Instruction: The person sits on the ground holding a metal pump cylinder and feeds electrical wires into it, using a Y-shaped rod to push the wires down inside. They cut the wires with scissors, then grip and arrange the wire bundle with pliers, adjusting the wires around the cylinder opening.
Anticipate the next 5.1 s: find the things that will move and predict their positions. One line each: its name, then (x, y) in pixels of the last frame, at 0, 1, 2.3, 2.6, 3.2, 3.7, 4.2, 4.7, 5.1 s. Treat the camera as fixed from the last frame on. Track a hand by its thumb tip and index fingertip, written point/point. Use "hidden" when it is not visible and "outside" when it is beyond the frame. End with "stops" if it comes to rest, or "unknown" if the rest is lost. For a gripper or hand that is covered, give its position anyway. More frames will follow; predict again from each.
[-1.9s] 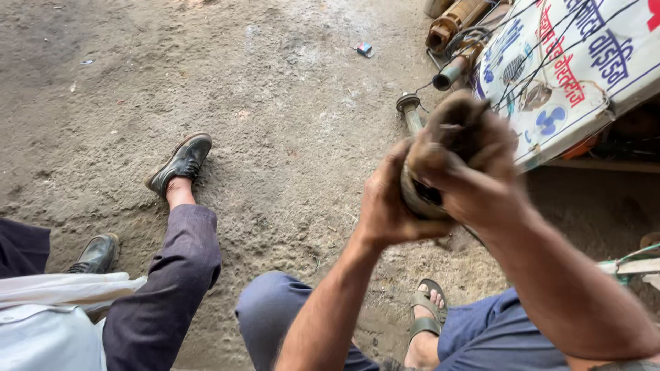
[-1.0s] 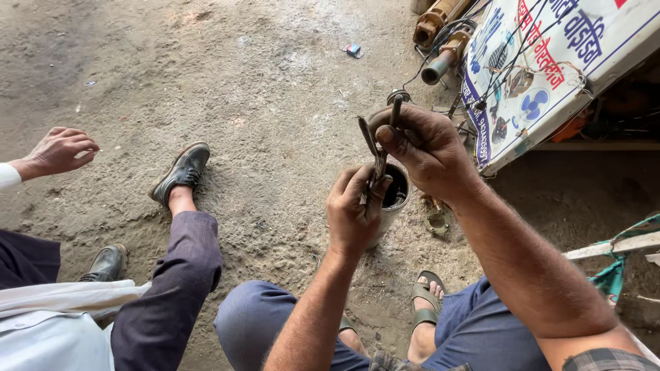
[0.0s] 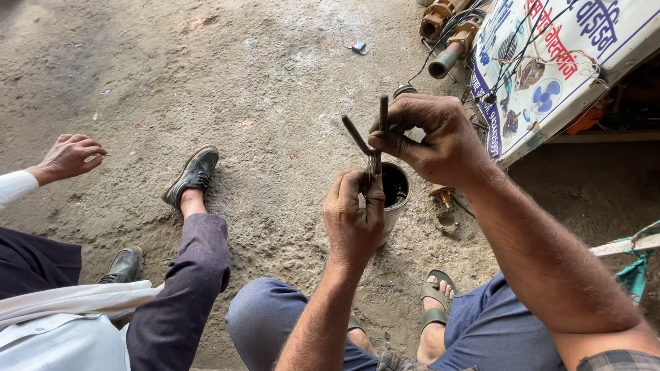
Y-shaped metal rod: (375, 155) (370, 155) (377, 160) (384, 160) (382, 164) (392, 145) (397, 128) (400, 147) (397, 154)
bundle of thin wire strands: (370, 167) (345, 135) (395, 124) (388, 128) (412, 128) (392, 91) (389, 59) (376, 98) (365, 90)
left hand: (377, 181)/(369, 180) (382, 168)/(387, 179) (376, 150)/(381, 150) (365, 148)/(366, 140) (376, 109)/(355, 108) (335, 22)/(314, 45) (372, 10)/(355, 20) (360, 62)/(317, 85) (317, 79)/(307, 103)
right hand: (371, 145)/(374, 136) (382, 139)/(385, 134) (386, 139)/(392, 129) (393, 139)/(397, 131) (391, 151)/(395, 145) (402, 153)/(396, 135) (444, 76)/(404, 66) (402, 134)/(402, 132) (399, 146)/(391, 122)

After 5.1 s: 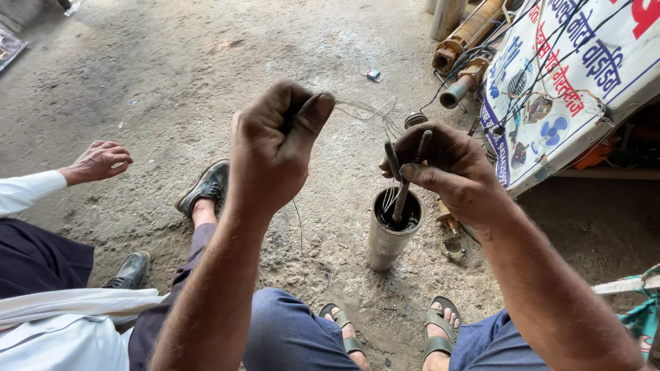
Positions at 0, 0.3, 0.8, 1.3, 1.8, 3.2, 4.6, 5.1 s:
metal pump cylinder: (391, 231) (391, 231) (391, 231) (391, 231) (391, 231) (373, 230) stops
Y-shaped metal rod: (404, 180) (411, 177) (409, 169) (413, 153) stops
bundle of thin wire strands: (376, 115) (403, 126) (363, 77) (226, 223) (287, 195) (316, 182) (310, 183) (354, 189)
left hand: (331, 102)/(319, 125) (370, 128)/(361, 136) (374, 76)/(353, 92) (208, 155)/(212, 163) (200, 221)/(218, 235) (271, 178)/(273, 171) (259, 204)/(258, 206) (254, 204)/(251, 192)
right hand: (407, 171)/(400, 148) (415, 157)/(412, 94) (393, 145)/(389, 67) (402, 198)/(398, 187) (357, 218)/(353, 204) (373, 206)/(364, 205) (367, 192)/(356, 175) (383, 199)/(380, 190)

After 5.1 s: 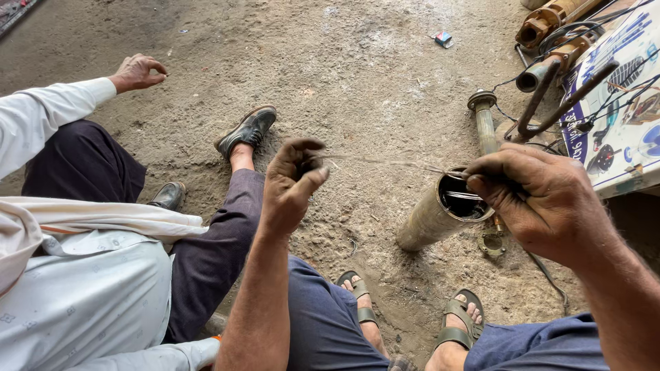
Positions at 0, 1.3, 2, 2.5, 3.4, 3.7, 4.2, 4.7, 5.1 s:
metal pump cylinder: (441, 212) (441, 212) (441, 212) (441, 212) (441, 212) (478, 234) (473, 230) (453, 221) (453, 221)
bundle of thin wire strands: (438, 170) (411, 182) (424, 178) (455, 169) (449, 190) (446, 201) (430, 173) (468, 150) (502, 123)
left hand: (320, 165)/(320, 152) (367, 172)/(355, 158) (356, 195)/(339, 200) (349, 189)/(366, 184) (411, 180)/(406, 165) (467, 224)/(467, 217) (465, 198)/(479, 205) (483, 159)/(495, 155) (496, 170)/(505, 178)
right hand: (475, 188)/(472, 177) (489, 205)/(485, 192) (498, 177)/(489, 169) (499, 183)/(488, 172) (483, 207)/(474, 210) (453, 201)/(455, 193) (440, 191)/(448, 182) (447, 140)/(461, 127) (517, 143)/(528, 118)

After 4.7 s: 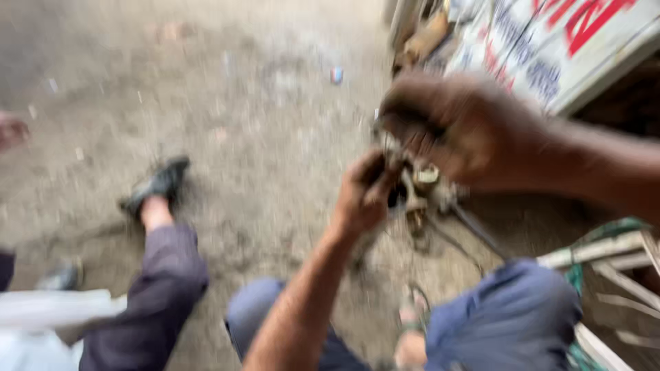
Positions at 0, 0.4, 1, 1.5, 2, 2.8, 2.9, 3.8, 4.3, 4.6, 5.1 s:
Y-shaped metal rod: (420, 140) (420, 140) (420, 140) (420, 140) (420, 140) (420, 140) (380, 153) (405, 166) (395, 162) (444, 159) (444, 159)
bundle of thin wire strands: (389, 144) (406, 120) (335, 150) (289, 154) (300, 197) (319, 195) stops
large metal scissors: hidden hidden hidden hidden hidden hidden hidden hidden hidden (599, 204) (510, 244)
left hand: (397, 156)/(404, 152) (410, 159)/(417, 166) (335, 181)/(345, 192) (273, 158)/(284, 169) (298, 196)/(294, 201) (323, 162)/(321, 165) (336, 150)/(342, 152) (412, 228)/(407, 182) (407, 199)/(402, 183) (397, 246)/(397, 173) (401, 243)/(388, 173)
right hand: (374, 134)/(382, 122) (424, 127)/(426, 110) unknown

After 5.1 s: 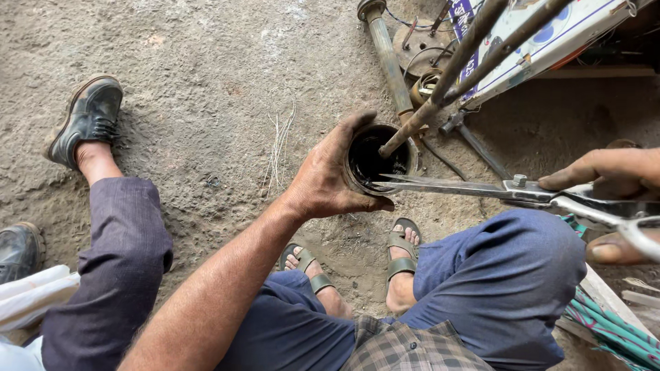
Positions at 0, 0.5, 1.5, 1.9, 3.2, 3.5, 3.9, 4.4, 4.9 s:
metal pump cylinder: (378, 162) (381, 167) (382, 168) (382, 173) (389, 186) (366, 174) (373, 176) (377, 182) (379, 187)
large metal scissors: (521, 192) (509, 196) (477, 232) (510, 214) (508, 235) (512, 252) (501, 219) (497, 211) (489, 245)
left hand: (388, 209)/(372, 112) (387, 210)/(376, 123) (405, 204)/(368, 134) (404, 209)/(369, 136) (407, 222)/(381, 149) (390, 210)/(360, 137) (392, 216)/(362, 142) (393, 223)/(369, 146) (396, 226)/(376, 152)
right hand: (589, 251)/(551, 184) (576, 235)/(539, 192) (527, 288)/(498, 238) (563, 265)/(548, 212) (565, 284)/(532, 236) (555, 306)/(514, 248) (562, 279)/(531, 213) (554, 247)/(530, 199) (529, 308)/(501, 248)

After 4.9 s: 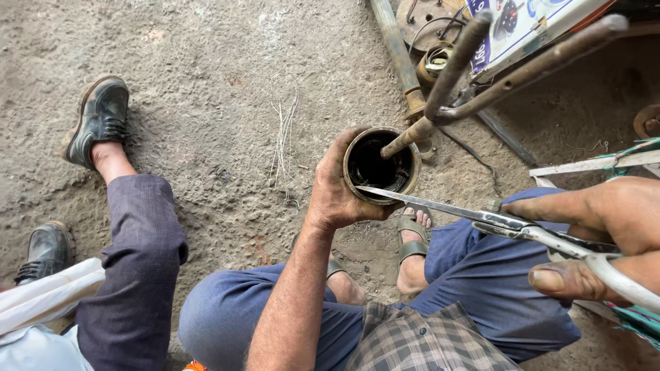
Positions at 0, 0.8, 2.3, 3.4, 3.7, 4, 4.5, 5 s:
metal pump cylinder: (381, 167) (366, 160) (367, 161) (371, 154) (375, 155) (391, 155) (370, 146) (380, 144)
large metal scissors: (498, 222) (495, 197) (488, 195) (519, 202) (545, 187) (528, 204) (532, 170) (516, 168)
left hand: (398, 206)/(374, 130) (386, 199)/(354, 129) (385, 204)/(361, 125) (394, 194)/(356, 117) (404, 185)/(350, 119) (419, 181)/(360, 129) (388, 191)/(359, 112) (388, 191)/(379, 108)
right hand: (539, 286)/(511, 224) (546, 252)/(518, 186) (539, 248)/(511, 187) (563, 269)/(540, 196) (589, 262)/(555, 173) (573, 265)/(554, 196) (560, 225)/(556, 171) (530, 207)/(550, 185)

